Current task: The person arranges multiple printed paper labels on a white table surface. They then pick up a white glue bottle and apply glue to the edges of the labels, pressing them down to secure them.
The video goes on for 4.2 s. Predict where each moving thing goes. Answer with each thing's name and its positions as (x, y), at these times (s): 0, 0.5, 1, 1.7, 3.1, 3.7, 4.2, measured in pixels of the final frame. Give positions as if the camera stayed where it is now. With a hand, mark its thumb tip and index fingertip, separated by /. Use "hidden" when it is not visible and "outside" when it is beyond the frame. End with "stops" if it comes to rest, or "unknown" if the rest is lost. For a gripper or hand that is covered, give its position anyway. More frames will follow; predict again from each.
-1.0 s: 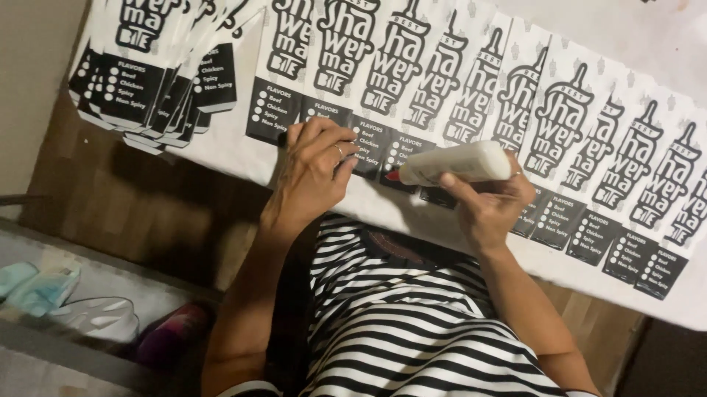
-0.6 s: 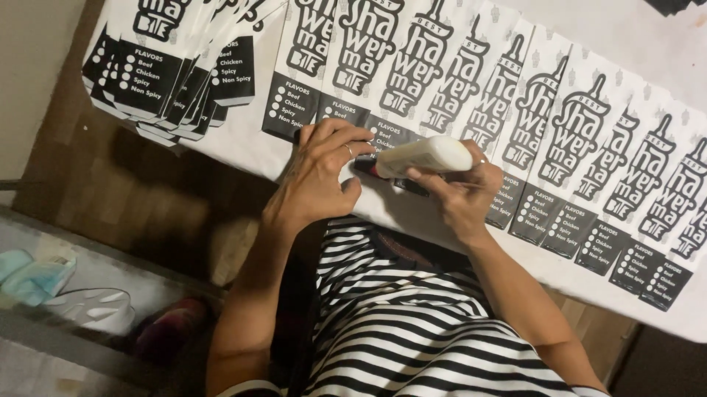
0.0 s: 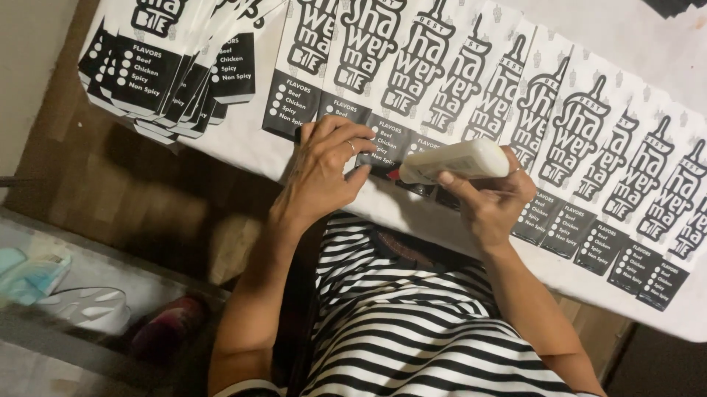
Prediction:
white glue bottle with red tip: (453, 162) (426, 157) (427, 135) (360, 119) (367, 99) (287, 87) (330, 98)
left hand: (363, 167)/(371, 152) (346, 158)/(369, 152) (326, 139)/(329, 132) (312, 164)/(319, 141) (280, 117)/(280, 113) (265, 144)/(265, 123) (274, 128)/(276, 113)
right hand: (439, 174)/(469, 157) (416, 171)/(440, 153) (417, 143)/(443, 123) (353, 139)/(372, 113) (355, 111)/(373, 86) (277, 107)/(292, 78) (321, 113)/(336, 85)

